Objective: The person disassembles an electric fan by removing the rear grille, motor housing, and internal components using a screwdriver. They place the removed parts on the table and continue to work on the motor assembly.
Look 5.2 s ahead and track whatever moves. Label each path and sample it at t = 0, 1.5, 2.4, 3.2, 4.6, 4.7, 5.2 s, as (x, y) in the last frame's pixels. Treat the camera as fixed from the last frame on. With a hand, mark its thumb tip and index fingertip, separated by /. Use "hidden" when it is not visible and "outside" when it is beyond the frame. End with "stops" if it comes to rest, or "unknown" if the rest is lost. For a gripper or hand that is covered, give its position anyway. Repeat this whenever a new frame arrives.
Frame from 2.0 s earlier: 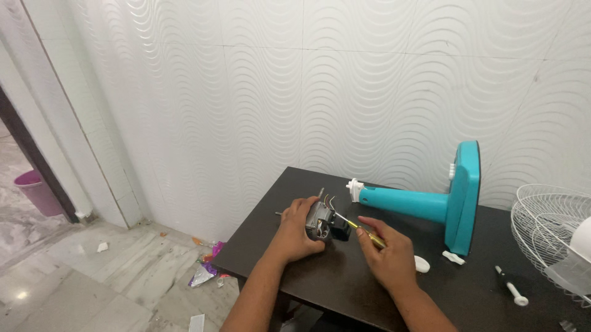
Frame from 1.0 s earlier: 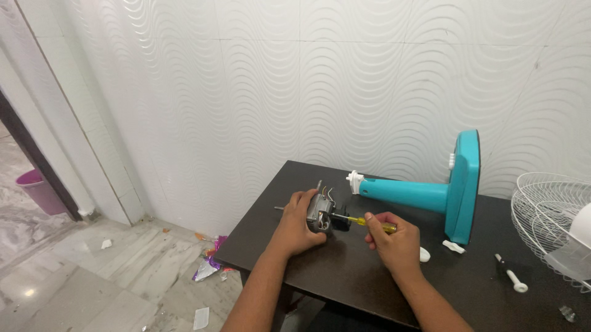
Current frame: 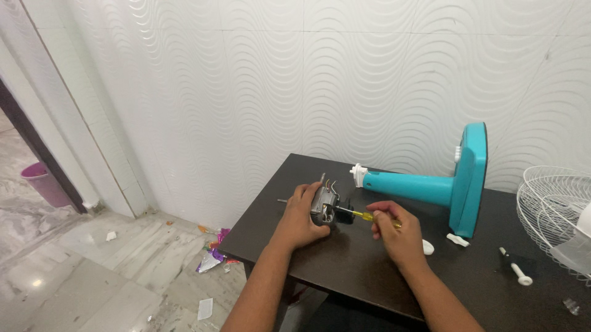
small metal screw: hidden hidden (346, 217) (391, 207) (570, 314) (572, 316) (568, 318)
left hand: (325, 231)/(318, 184) (325, 233)/(323, 185) stops
right hand: (377, 213)/(368, 211) (363, 230)/(362, 226) (348, 222)/(350, 217) (394, 212)/(396, 203) (579, 321)/(583, 311) (579, 321)/(586, 312) (590, 331)/outside

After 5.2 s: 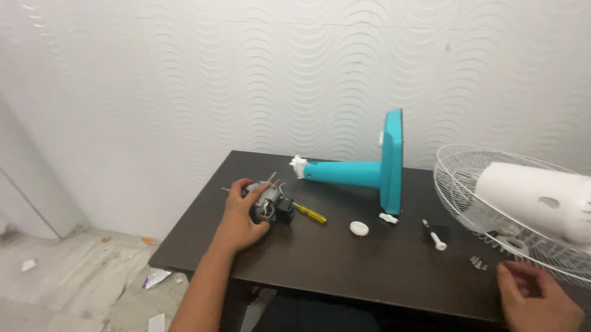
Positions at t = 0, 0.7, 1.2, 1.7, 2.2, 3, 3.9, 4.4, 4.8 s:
yellow screwdriver: (307, 211) (303, 212) (310, 193) (296, 213) (295, 209) (301, 215) (289, 212) (293, 212) (296, 214)
left hand: (265, 222)/(268, 183) (252, 227)/(259, 188) (274, 220)/(252, 188) (277, 226)/(251, 188) (282, 223)/(254, 182) stops
right hand: (500, 275)/(510, 272) (303, 211)/(311, 193) (315, 196)/(315, 193) (292, 213)/(296, 206) (294, 208)/(298, 206) (296, 210)/(299, 209) (290, 219)/(289, 208) (291, 216)/(293, 207) (291, 212)/(294, 207)

